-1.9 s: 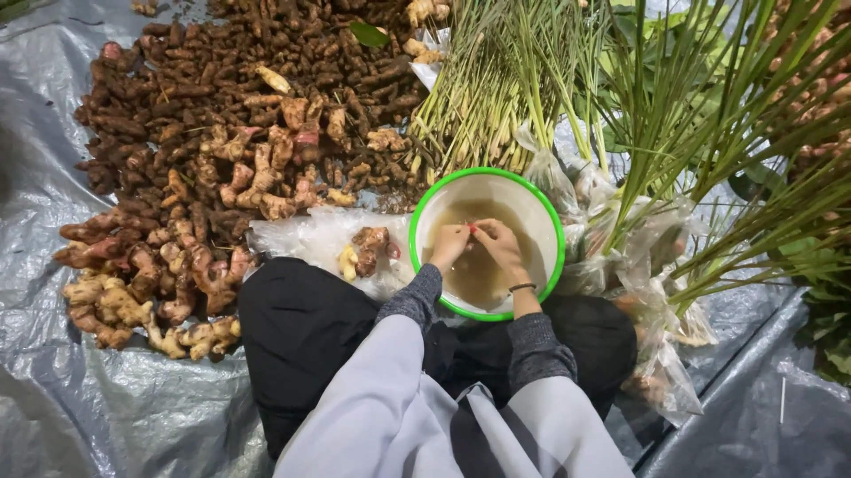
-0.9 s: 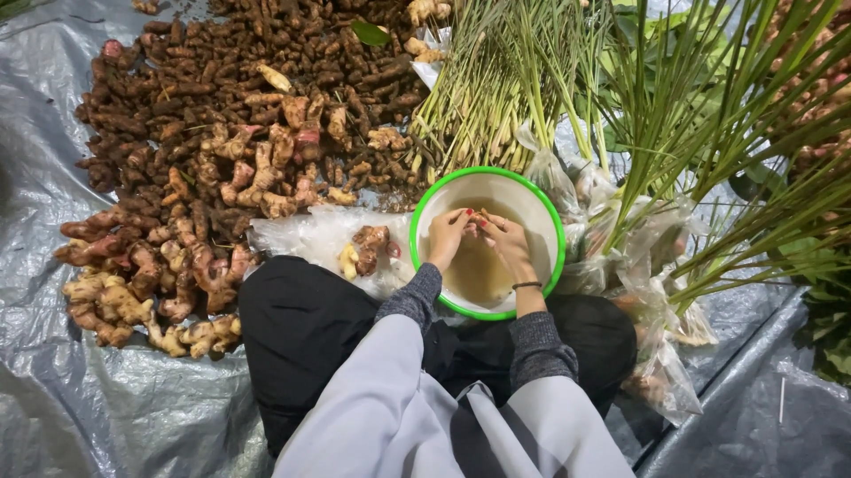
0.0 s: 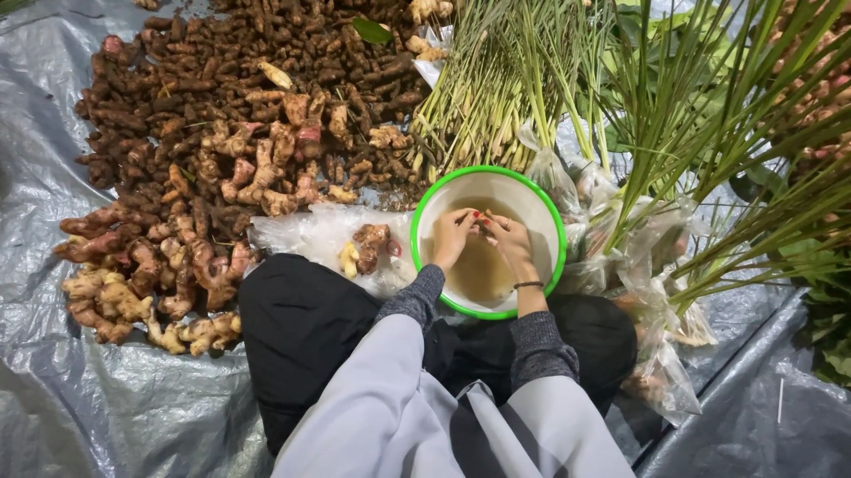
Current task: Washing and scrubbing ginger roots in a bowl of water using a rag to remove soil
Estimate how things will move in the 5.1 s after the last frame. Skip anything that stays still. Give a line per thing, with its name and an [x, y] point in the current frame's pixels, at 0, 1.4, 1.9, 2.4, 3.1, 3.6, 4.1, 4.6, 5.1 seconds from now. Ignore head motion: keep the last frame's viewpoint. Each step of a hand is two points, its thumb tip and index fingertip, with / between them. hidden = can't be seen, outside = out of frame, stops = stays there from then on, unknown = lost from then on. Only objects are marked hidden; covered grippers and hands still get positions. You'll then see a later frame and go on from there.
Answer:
small orange-brown ginger root: [480, 222] [482, 223] [473, 234] [461, 231] stops
left hand: [475, 214]/[477, 211] [469, 209]/[473, 210] [467, 227]/[469, 227] [460, 225]/[469, 230] [463, 235]/[466, 225] [462, 218]/[467, 217] [456, 210]/[471, 225] [467, 217]/[465, 222] [472, 225]/[469, 221]
right hand: [480, 218]/[484, 214] [499, 220]/[497, 215] [484, 226]/[477, 217] [502, 225]/[498, 221] [490, 224]/[483, 219] [488, 220]/[483, 216] [508, 232]/[509, 229] [511, 229]/[506, 227] [498, 223]/[492, 220]

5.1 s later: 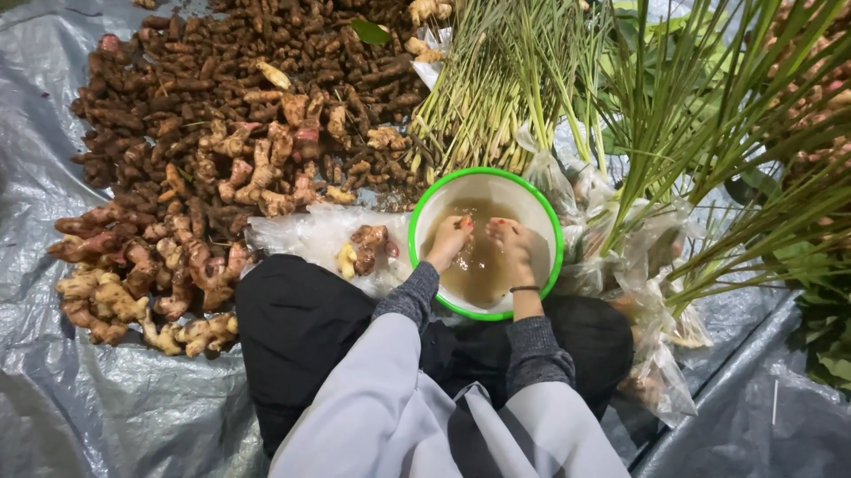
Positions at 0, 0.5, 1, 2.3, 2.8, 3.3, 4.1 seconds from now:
left hand: [472, 224]/[469, 219] [463, 217]/[471, 221] [470, 228]/[471, 215] [459, 209]/[468, 216] [468, 208]/[475, 215] stops
right hand: [499, 222]/[493, 219] [496, 215]/[486, 213] [505, 225]/[508, 223] [507, 227]/[507, 224] [497, 222]/[494, 216] [474, 227]/[476, 202] [472, 228]/[474, 205]

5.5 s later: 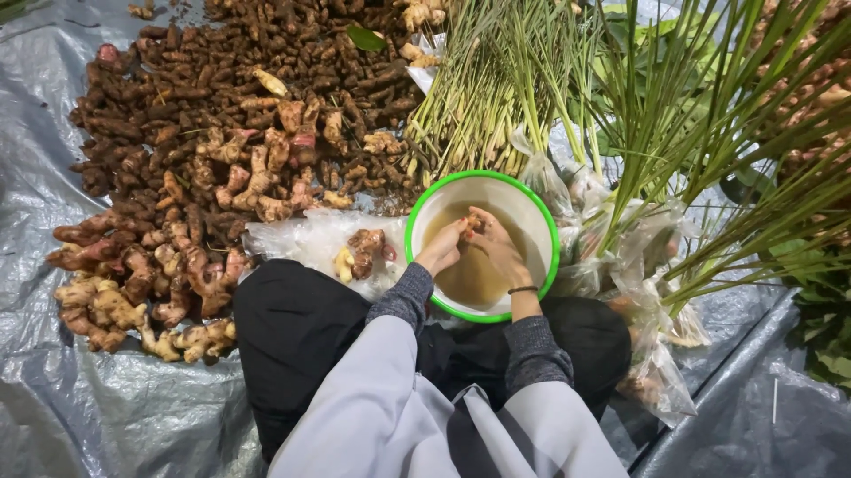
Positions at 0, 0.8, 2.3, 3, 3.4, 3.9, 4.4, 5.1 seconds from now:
small orange-brown ginger root: [469, 228] [460, 231] [471, 227] [473, 226] [483, 217] [485, 218] [487, 224] [456, 225]
left hand: [465, 215]/[474, 219] [459, 220]/[469, 223] [469, 219]/[476, 218] [478, 213]/[481, 213] [475, 224]/[476, 201] [477, 225]/[476, 205] [479, 228]/[476, 209] [450, 211]/[463, 227]
right hand: [468, 236]/[470, 206] [503, 240]/[500, 237] [472, 227]/[479, 205] [476, 225]/[478, 209] [482, 221]/[486, 205] [484, 221]/[488, 209] [512, 225]/[503, 223] [499, 240]/[499, 237]

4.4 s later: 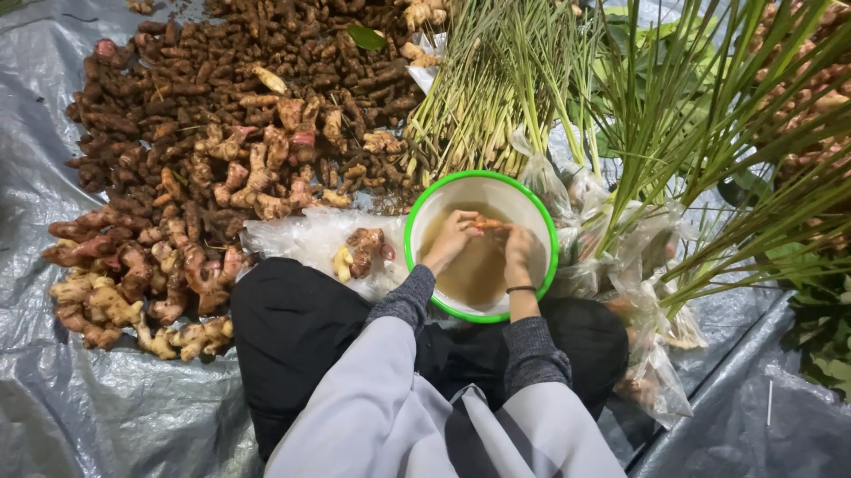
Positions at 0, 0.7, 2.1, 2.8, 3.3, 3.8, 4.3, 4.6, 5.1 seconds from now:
small orange-brown ginger root: [488, 226] [458, 226] [468, 236] [470, 237] [473, 236] [473, 239] [475, 239] [460, 241] [463, 242]
left hand: [480, 230]/[477, 210] [451, 212]/[464, 228] [464, 215]/[468, 224] [465, 217]/[468, 228] [472, 227]/[470, 235] [464, 230]/[468, 241] [471, 234]/[471, 244] [459, 227]/[466, 238] [458, 228]/[471, 235]
right hand: [512, 226]/[504, 224] [500, 242]/[500, 238] [477, 233]/[471, 218] [477, 232]/[471, 226] [481, 228]/[477, 229] [483, 236]/[476, 229] [487, 236]/[475, 227] [492, 240]/[484, 235] [509, 240]/[509, 238]

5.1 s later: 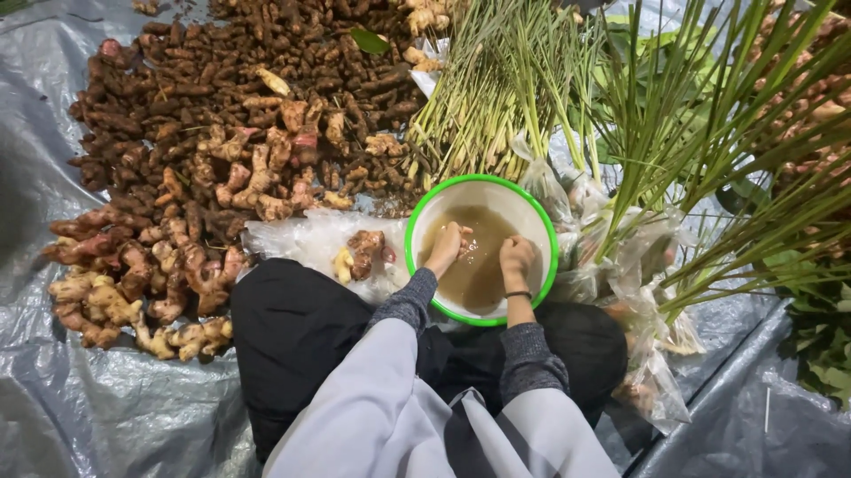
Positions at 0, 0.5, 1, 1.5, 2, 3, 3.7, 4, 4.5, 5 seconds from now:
left hand: [459, 226]/[472, 233] [466, 233]/[473, 241] [476, 240]/[472, 221] [475, 237]/[473, 218] [468, 232]/[467, 213] [478, 234]/[474, 217] [465, 228]/[460, 218] [471, 227]/[462, 221] [474, 229]/[470, 221] [467, 227]/[467, 221]
right hand: [510, 239]/[509, 237] [491, 229]/[480, 230] [478, 232]/[480, 224] [478, 231]/[479, 225] [502, 247]/[503, 242] [479, 232]/[482, 230] [479, 227]/[477, 227] [476, 236]/[476, 228] [474, 238]/[478, 230] [492, 252]/[495, 239]

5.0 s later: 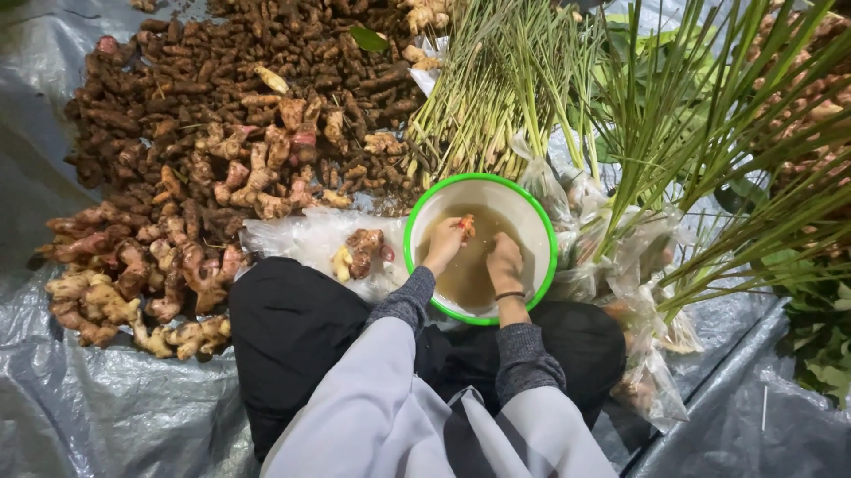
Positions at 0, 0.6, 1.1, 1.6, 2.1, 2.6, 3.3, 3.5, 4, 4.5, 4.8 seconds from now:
left hand: [466, 226]/[466, 220] [475, 227]/[468, 220] [471, 229]/[466, 221] [456, 217]/[465, 227] [451, 213]/[464, 227] [446, 214]/[465, 219] [460, 229]/[458, 224] [463, 233]/[462, 229] [455, 217]/[464, 225] [453, 224]/[458, 229] [456, 231]/[460, 230]
right hand: [492, 250]/[494, 238] [480, 232]/[478, 229] [473, 239]/[476, 229] [500, 240]/[502, 234] [496, 244]/[498, 238] [501, 242]/[501, 243] [498, 249]/[502, 249] [476, 228]/[469, 225] [484, 225]/[477, 225] [495, 241]/[495, 242] [494, 233]/[488, 230]

